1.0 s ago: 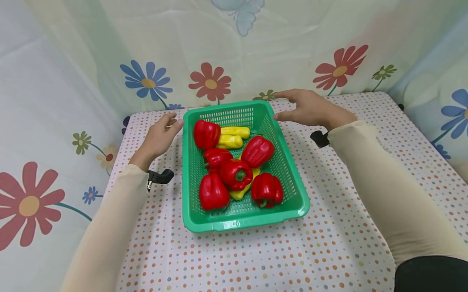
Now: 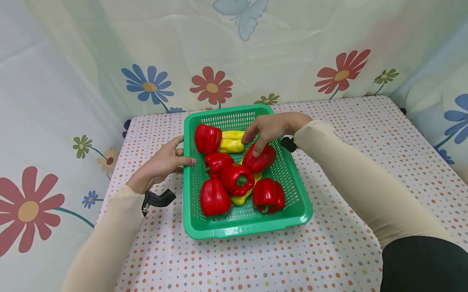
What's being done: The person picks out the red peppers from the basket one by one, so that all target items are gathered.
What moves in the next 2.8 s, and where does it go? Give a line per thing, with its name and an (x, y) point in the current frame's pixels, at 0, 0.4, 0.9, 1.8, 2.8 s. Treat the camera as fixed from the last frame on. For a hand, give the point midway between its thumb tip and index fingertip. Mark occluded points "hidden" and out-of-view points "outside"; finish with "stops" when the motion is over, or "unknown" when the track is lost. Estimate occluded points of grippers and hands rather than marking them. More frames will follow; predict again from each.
red bell pepper: (260, 157) (259, 158) (258, 160) (257, 152) (279, 117)
right hand: (258, 148) (260, 154) (260, 159) (261, 147) (290, 109)

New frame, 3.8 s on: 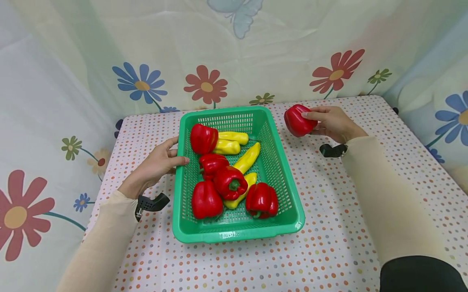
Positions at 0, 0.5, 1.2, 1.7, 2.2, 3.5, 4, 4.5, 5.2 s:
red bell pepper: (300, 120) (299, 126) (299, 128) (298, 129) stops
right hand: (313, 112) (313, 117) (313, 120) (314, 122) (316, 123) (314, 123) (317, 110) (269, 98) (220, 128)

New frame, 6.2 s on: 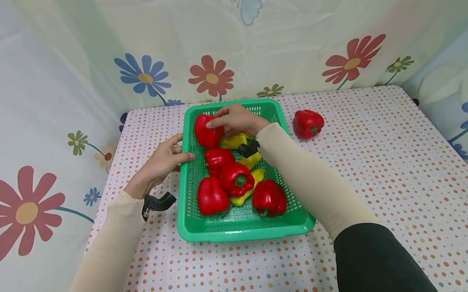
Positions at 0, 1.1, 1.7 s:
red bell pepper: (208, 131) (242, 113) (267, 104)
right hand: (222, 121) (255, 102) (279, 94)

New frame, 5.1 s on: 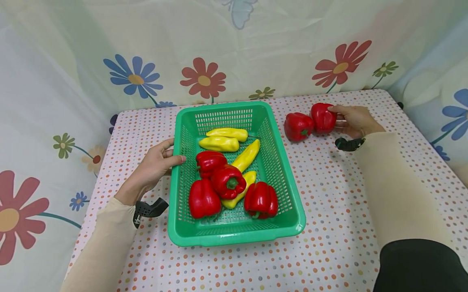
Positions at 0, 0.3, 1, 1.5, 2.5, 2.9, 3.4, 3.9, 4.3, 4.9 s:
right hand: (339, 106) (340, 107) (341, 107) (342, 107) (342, 106) (342, 107) (341, 107) (351, 95) (308, 89) (242, 158)

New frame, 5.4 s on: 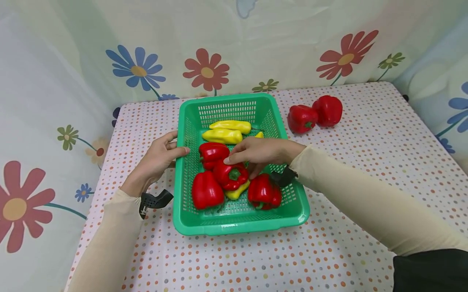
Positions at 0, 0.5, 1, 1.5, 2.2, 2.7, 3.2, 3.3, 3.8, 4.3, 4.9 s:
red bell pepper: (231, 174) (229, 174) (227, 175) (227, 174) (243, 159) (260, 148) (281, 138) (286, 137) (308, 129) (317, 133) (314, 140)
right hand: (237, 165) (234, 164) (233, 165) (234, 165) (253, 148) (272, 137) (294, 126) (299, 124) (325, 118) (332, 123) (328, 131)

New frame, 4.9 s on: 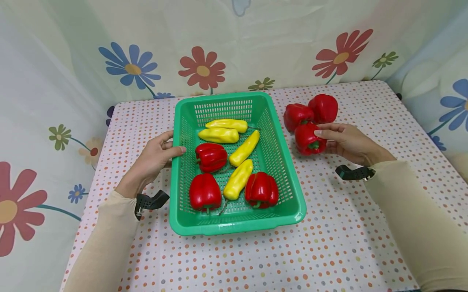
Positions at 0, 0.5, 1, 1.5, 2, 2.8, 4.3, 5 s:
right hand: (324, 130) (323, 132) (323, 133) (323, 133) (326, 133) (326, 134) (277, 137) (257, 179)

